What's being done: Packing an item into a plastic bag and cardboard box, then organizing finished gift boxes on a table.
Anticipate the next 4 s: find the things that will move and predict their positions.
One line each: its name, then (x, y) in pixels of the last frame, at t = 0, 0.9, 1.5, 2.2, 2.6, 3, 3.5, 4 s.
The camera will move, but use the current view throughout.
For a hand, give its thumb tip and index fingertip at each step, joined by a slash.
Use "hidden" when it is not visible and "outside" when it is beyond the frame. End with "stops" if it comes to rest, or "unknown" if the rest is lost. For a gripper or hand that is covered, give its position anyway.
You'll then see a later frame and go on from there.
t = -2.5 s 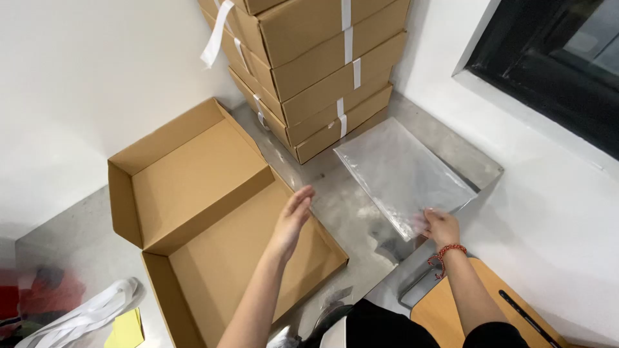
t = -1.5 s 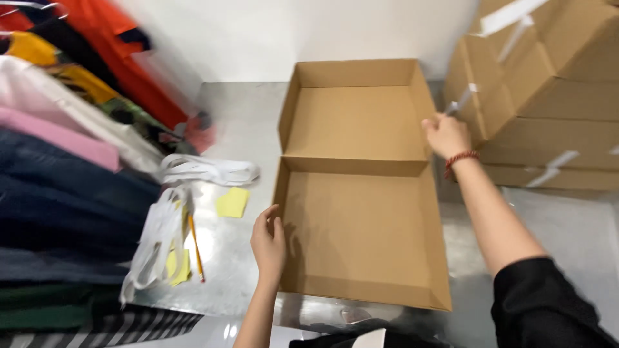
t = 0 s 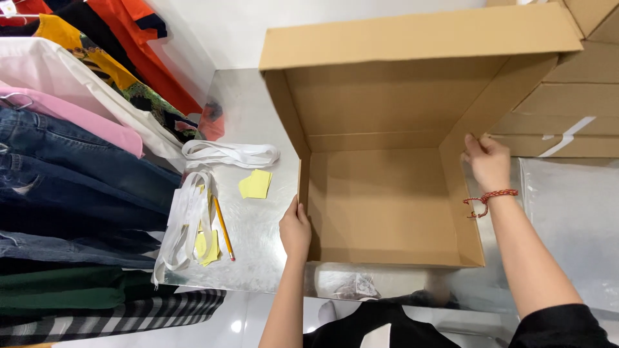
plain cardboard box: (387, 159) (386, 218) (378, 217) (391, 182) (393, 146) (395, 137) (397, 137) (373, 192)
left hand: (297, 208)/(302, 195) (293, 219)/(306, 225) (300, 247)/(308, 230) (261, 161)/(273, 136) (266, 132)/(282, 109) (281, 124)/(285, 106) (285, 137)/(271, 108) (252, 172)/(265, 159)
right hand: (467, 135)/(487, 157) (520, 266)/(517, 266) (481, 273)/(477, 263) (566, 180)/(534, 153) (562, 139)/(529, 120) (531, 141)/(536, 112) (512, 156)/(535, 122) (500, 216)/(461, 207)

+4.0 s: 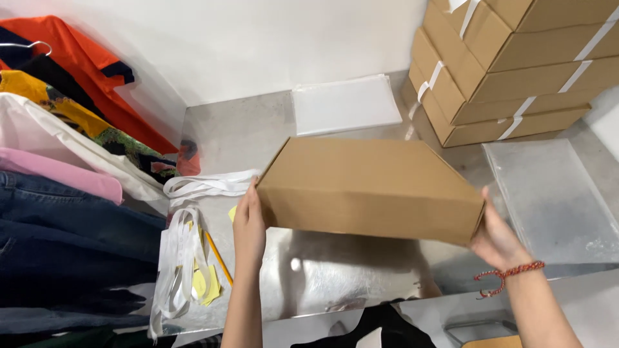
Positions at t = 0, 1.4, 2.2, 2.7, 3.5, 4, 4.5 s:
plain cardboard box: (369, 189) (208, 120) (203, 128) stops
left hand: (250, 190)/(258, 178) (210, 182)/(211, 175) (213, 208)/(217, 198) (300, 185)/(306, 173) (490, 82)/(482, 70) outside outside
right hand: (485, 189)/(448, 190) (247, 132)/(260, 114) (266, 141)/(280, 128) (378, 143)/(390, 129) outside outside outside

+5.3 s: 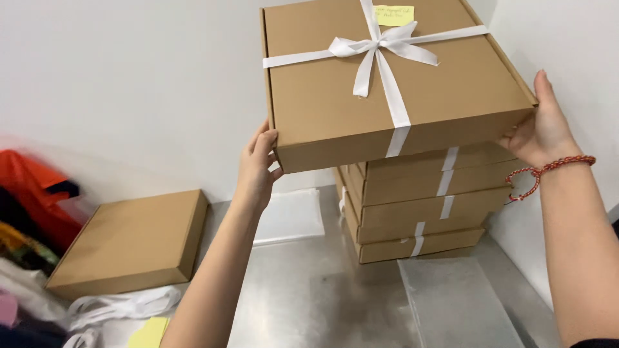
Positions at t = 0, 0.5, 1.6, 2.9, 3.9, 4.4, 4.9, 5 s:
cardboard gift box: (392, 77) (232, 220) (288, 342) (294, 338) stops
white ribbon: (377, 44) (207, 216) (274, 334) (284, 338) stops
yellow sticky note with writing: (394, 15) (214, 176) (278, 298) (307, 277) outside outside stops
left hand: (276, 136)/(285, 115) outside/(129, 319) outside outside outside outside outside outside
right hand: (543, 70)/(498, 82) (315, 218)/(316, 192) (342, 303)/(342, 289) (320, 273)/(327, 270) outside outside outside outside

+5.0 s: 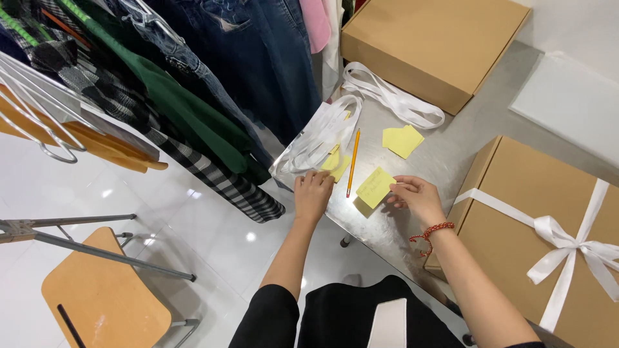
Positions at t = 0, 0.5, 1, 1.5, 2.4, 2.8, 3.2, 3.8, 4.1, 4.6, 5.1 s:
white ribbon: (576, 245) (576, 245) (576, 245) (576, 245) (578, 235) (572, 235) (572, 226) outside (603, 246) (617, 234) outside
yellow sticky note with writing: (376, 187) (357, 189) (331, 186) (327, 176) stops
small pile of written yellow notes: (336, 164) (329, 189) (324, 192) (328, 181) stops
left hand: (331, 181)/(332, 180) (318, 205)/(320, 203) (303, 198)/(306, 192) (457, 197)/(463, 191) (557, 236)/(546, 232) (483, 177)/(474, 177) (465, 188)/(463, 179) (510, 218)/(512, 210) (561, 243)/(567, 236) (601, 216)/(604, 207) outside
right hand: (390, 186)/(394, 180) (370, 194)/(375, 185) (346, 193)/(352, 184) (535, 212)/(538, 202) (591, 249)/(593, 253) outside (588, 275)/(600, 278) outside outside outside outside

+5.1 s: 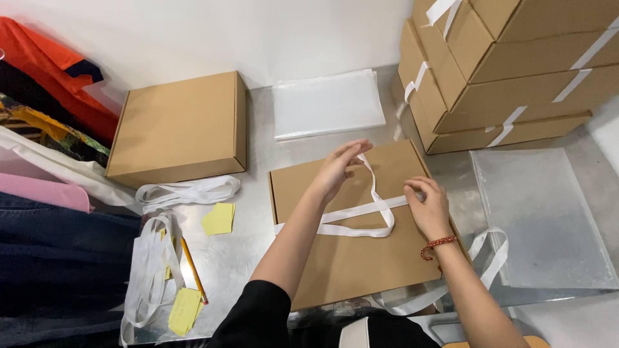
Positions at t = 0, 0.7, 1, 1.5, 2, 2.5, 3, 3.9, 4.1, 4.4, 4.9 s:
cardboard gift box: (366, 224) (366, 224) (366, 224) (364, 219) (364, 215) (366, 223) (389, 228) (435, 230) (423, 223) (391, 203) (380, 198)
white ribbon: (372, 208) (316, 197) (338, 217) (338, 217) (364, 212) (340, 173) (287, 159) (262, 199) (258, 205) (248, 261) (293, 339)
left hand: (360, 145)/(365, 139) (284, 115)/(288, 103) (274, 156)/(268, 143) (293, 214)/(277, 197) (381, 224)/(386, 208) (412, 137)/(405, 123) (282, 131)/(271, 117) (307, 190)/(293, 174) (301, 217)/(294, 198) (294, 272)/(294, 259) (320, 325)/outside
right hand: (406, 187)/(405, 183) (354, 175)/(352, 166) (410, 177)/(414, 169) (448, 219)/(449, 229) (450, 227)/(440, 218) (455, 235)/(446, 213) (487, 245)/(476, 246) (556, 279)/(546, 274) (536, 270)/(519, 265) (485, 242)/(475, 240) (458, 228)/(447, 226)

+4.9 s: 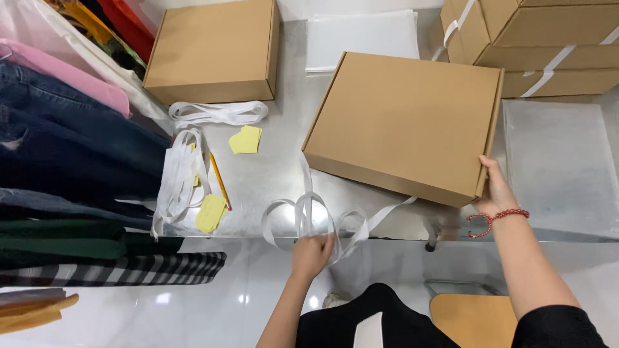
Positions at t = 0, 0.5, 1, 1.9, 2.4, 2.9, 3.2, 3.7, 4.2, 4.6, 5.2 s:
cardboard gift box: (406, 126) (406, 127) (404, 134) (407, 141) stops
white ribbon: (314, 220) (373, 274) (460, 289) (300, 314) outside (340, 315) outside (353, 316) outside outside outside
left hand: (333, 235)/(324, 256) (420, 238)/(411, 210) (424, 264)/(422, 261) (167, 278)/(162, 277) (332, 251)/(349, 252) (216, 280)/(218, 283) (340, 249)/(349, 247) (294, 259)/(292, 272) (377, 280)/(349, 237) (387, 277)/(400, 266) (395, 281)/(410, 268)
right hand: (480, 155)/(468, 157) (477, 158)/(464, 159) (467, 178)/(463, 167) (371, 279)/(375, 283) (339, 276)/(346, 281) (385, 240)/(395, 250) (348, 267)/(352, 266) (369, 248)/(372, 247) (351, 254)/(337, 245) (341, 224)/(314, 189) (341, 238)/(306, 205)

